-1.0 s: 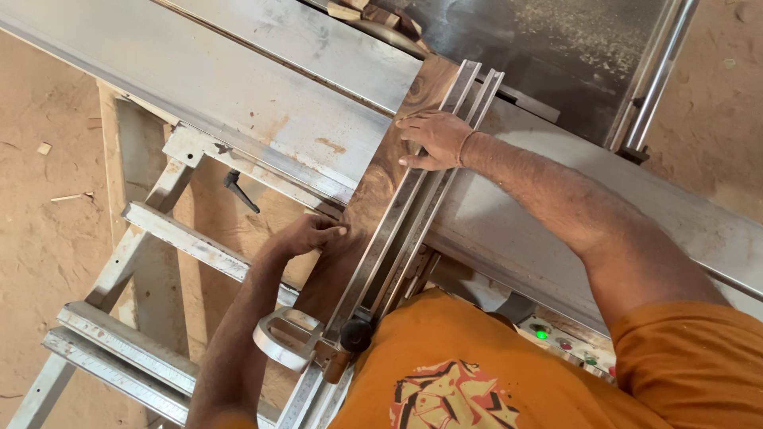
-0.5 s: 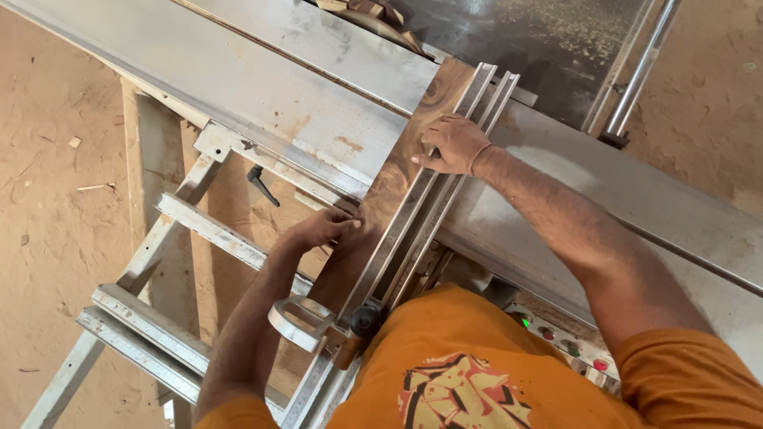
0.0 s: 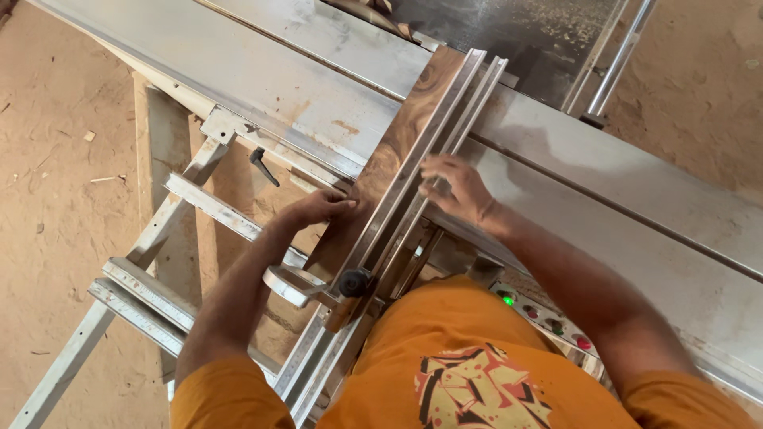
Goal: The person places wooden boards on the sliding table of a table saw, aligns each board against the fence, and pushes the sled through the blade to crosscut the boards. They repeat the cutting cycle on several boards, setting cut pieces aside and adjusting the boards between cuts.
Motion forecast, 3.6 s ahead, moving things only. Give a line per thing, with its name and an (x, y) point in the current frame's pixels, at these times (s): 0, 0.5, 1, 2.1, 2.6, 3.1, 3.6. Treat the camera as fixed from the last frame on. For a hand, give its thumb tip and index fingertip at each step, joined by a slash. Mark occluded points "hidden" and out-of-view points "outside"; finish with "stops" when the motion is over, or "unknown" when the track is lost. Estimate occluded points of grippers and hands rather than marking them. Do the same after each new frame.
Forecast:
dark wooden board: (384, 169) (388, 166) (351, 112) outside outside hidden hidden
metal sliding saw table with crosscut fence: (424, 169) (423, 175) (423, 175) (423, 175) (423, 175) (423, 175) (374, 243)
left hand: (356, 203)/(356, 208) (365, 197)/(357, 199) (336, 123)/(304, 119) (466, 386)/(460, 362) (445, 386)/(429, 366) (397, 379)/(396, 363) (288, 394)/(264, 385)
right hand: (419, 188)/(425, 180) (497, 328)/(499, 324) (497, 359)/(506, 353) outside outside (523, 395)/(530, 395) (520, 306)/(527, 304)

